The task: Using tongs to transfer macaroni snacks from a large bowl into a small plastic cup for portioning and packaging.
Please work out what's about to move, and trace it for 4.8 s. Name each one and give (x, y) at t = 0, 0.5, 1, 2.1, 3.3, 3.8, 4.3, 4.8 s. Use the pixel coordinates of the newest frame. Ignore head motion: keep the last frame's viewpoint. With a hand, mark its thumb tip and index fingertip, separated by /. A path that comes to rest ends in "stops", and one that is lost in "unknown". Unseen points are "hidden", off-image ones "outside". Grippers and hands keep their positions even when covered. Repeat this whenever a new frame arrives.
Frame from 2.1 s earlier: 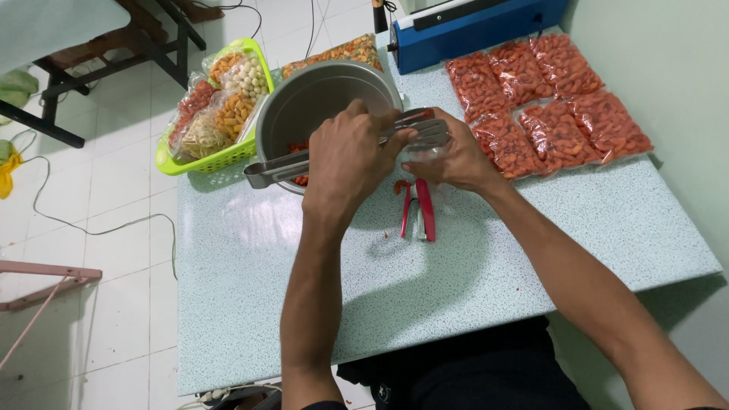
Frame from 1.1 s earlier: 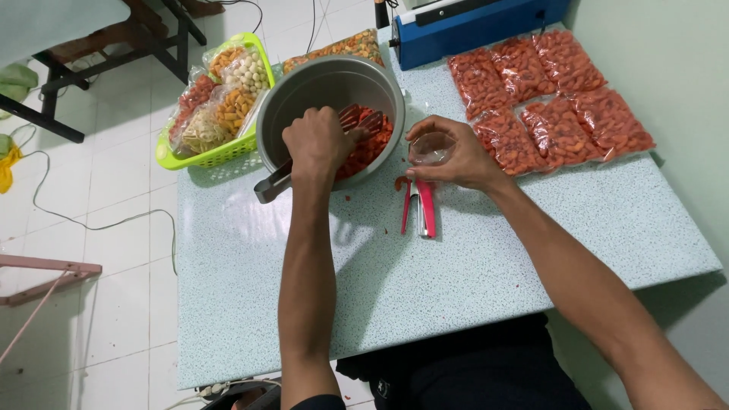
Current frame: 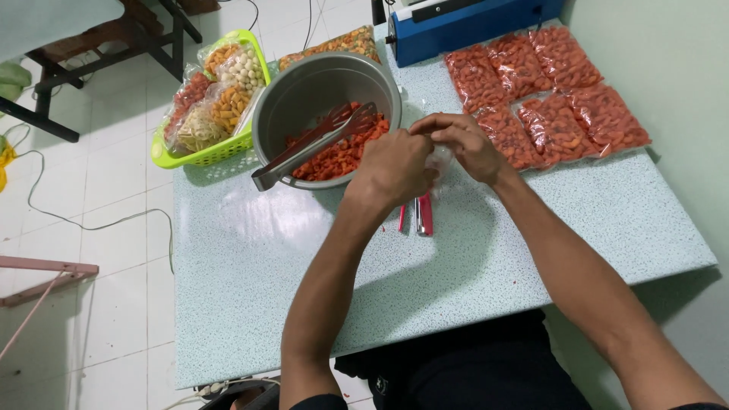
small clear plastic bag: (436, 162) (440, 163) (439, 164) (451, 123) (457, 123) (466, 116) (483, 100) (475, 107)
pink stapler: (419, 213) (419, 213) (419, 213) (422, 201) (465, 239) stops
single red macaroni piece: (396, 178) (396, 178) (396, 178) (396, 178) (396, 178) (396, 178) (401, 174) (438, 155)
left hand: (431, 178)/(427, 162) (441, 172)/(445, 172) (436, 173)/(439, 170) (441, 210)/(402, 185) (404, 236)/(381, 201) (380, 206)/(383, 187) (425, 206)/(397, 172) (430, 184)/(428, 165)
right hand: (432, 134)/(408, 131) (443, 123)/(419, 115) (430, 135)/(421, 111) (422, 147)/(430, 116) (434, 150)/(437, 118) (439, 137)/(448, 129) (450, 124)/(454, 102) (445, 135)/(451, 121)

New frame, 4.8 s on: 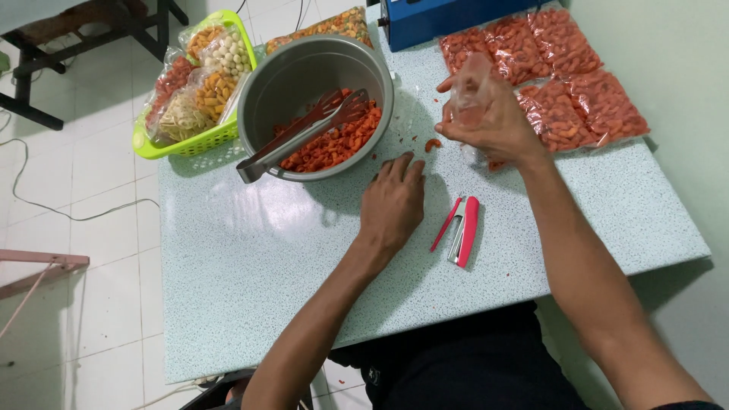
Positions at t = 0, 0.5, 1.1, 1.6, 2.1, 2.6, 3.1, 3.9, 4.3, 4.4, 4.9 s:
metal tongs: (304, 134) (304, 134) (304, 118) (308, 85) (303, 67) (300, 75) (304, 80) (306, 78) (307, 78) (309, 79) (310, 72)
small clear plastic bag: (469, 95) (450, 110) (426, 147) (411, 159) (402, 164) (405, 158) (406, 164) (413, 148) (418, 145) (420, 141) (453, 111)
left hand: (423, 175)/(420, 156) (381, 137)/(373, 127) (281, 130)/(261, 116) (331, 72)/(315, 90) (324, 61)/(311, 73) (324, 71)/(305, 86) (327, 79)/(308, 97) (327, 88)/(310, 105) (331, 91)/(313, 108) (330, 92)/(313, 105) (329, 80)/(313, 93)
right hand: (438, 124)/(444, 109) (430, 138)/(440, 119) (415, 185)/(407, 137) (399, 188)/(394, 149) (386, 201)/(386, 152) (383, 183)/(388, 153) (386, 177)/(387, 156) (395, 175)/(398, 150) (396, 170)/(401, 145) (396, 167)/(402, 142) (422, 133)/(433, 108)

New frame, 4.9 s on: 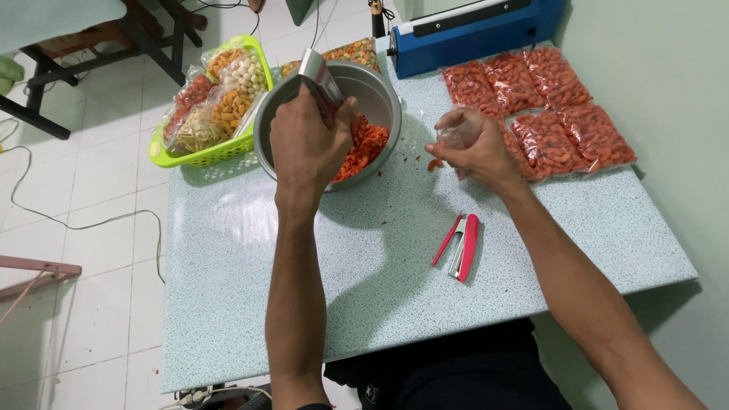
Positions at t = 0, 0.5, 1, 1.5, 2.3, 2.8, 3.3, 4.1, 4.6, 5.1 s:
metal tongs: (328, 93) (409, 104) (427, 117) (435, 121) (362, 88) (330, 84) (321, 105) (321, 103) (321, 100) (306, 99)
small clear plastic bag: (458, 133) (493, 108) (495, 107) (485, 112) (425, 161) (423, 162) (417, 166) stops
left hand: (347, 101)/(332, 112) (430, 117)/(408, 103) (447, 129)/(420, 109) (454, 136)/(428, 115) (394, 98)/(363, 74) (360, 87)/(327, 72) (342, 104)/(307, 90) (342, 108)/(318, 98) (345, 110)/(315, 94) (333, 103)/(314, 117)
right hand: (429, 153)/(439, 131) (460, 117)/(478, 101) (460, 118)/(476, 102) (454, 123)/(468, 107) (404, 175)/(408, 160) (400, 181)/(403, 162) (397, 189)/(400, 169) stops

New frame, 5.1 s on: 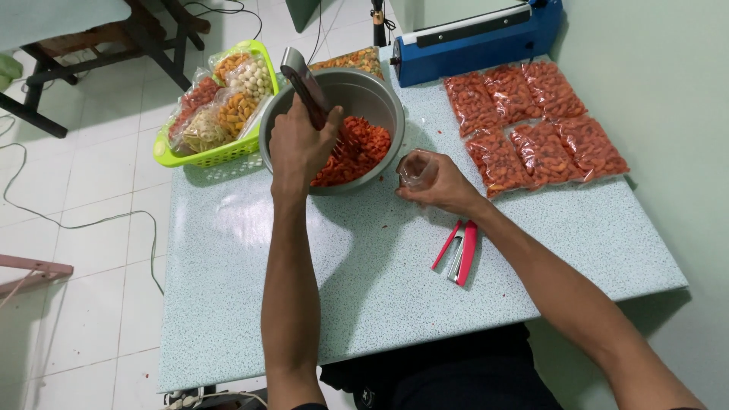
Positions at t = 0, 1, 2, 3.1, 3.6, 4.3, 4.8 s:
metal tongs: (314, 102) (317, 93) (320, 93) (308, 93) (299, 92) (325, 93) (361, 102)
left hand: (341, 107)/(321, 121) (340, 121)/(327, 124) (340, 120)/(328, 123) (331, 106)/(321, 117) (331, 101)/(321, 116) (370, 105)/(364, 102) (402, 122)/(387, 125)

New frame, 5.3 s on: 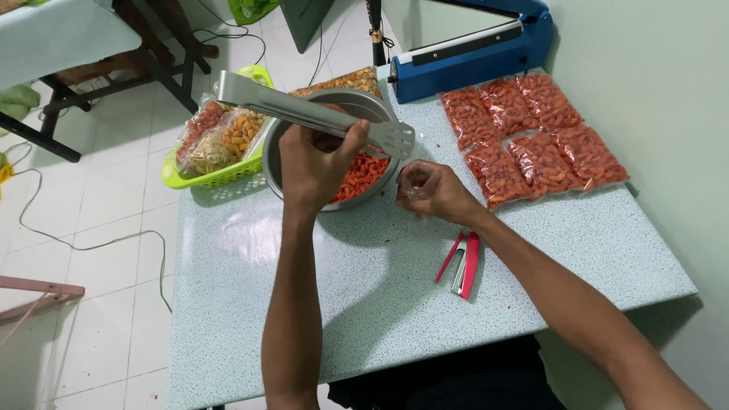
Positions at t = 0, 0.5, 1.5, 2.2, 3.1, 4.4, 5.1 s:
metal tongs: (319, 116) (307, 114) (331, 130) (310, 125) (309, 123) (287, 116) (342, 124)
left hand: (365, 122)/(347, 121) (356, 123)/(338, 119) (363, 156)/(342, 160) (336, 148)/(325, 158) (334, 147)/(323, 154) (324, 128)/(322, 128) (386, 139)/(377, 128)

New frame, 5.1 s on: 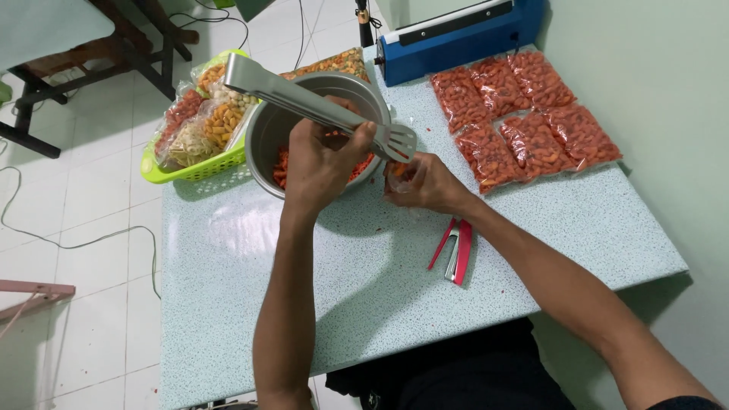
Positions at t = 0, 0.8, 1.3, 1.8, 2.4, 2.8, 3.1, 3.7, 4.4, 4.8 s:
metal tongs: (323, 109) (311, 111) (303, 118) (260, 114) (298, 123) (291, 128) (282, 125) (286, 125) (320, 134) (325, 136)
left hand: (371, 124)/(362, 113) (351, 133)/(326, 131) (332, 136)/(317, 140) (294, 123)/(266, 122) (286, 105)/(274, 120) (280, 105)/(274, 120) (259, 98)/(254, 115) (258, 100)/(254, 117) (295, 104)/(284, 119) (304, 106)/(288, 120)
right hand: (388, 197)/(395, 185) (387, 200)/(381, 169) (386, 203)/(378, 165) (388, 202)/(380, 164) (391, 199)/(388, 138) (386, 203)/(381, 155) (384, 202)/(384, 166) (381, 199)/(388, 176) (384, 196)/(380, 168) (384, 194)/(383, 172)

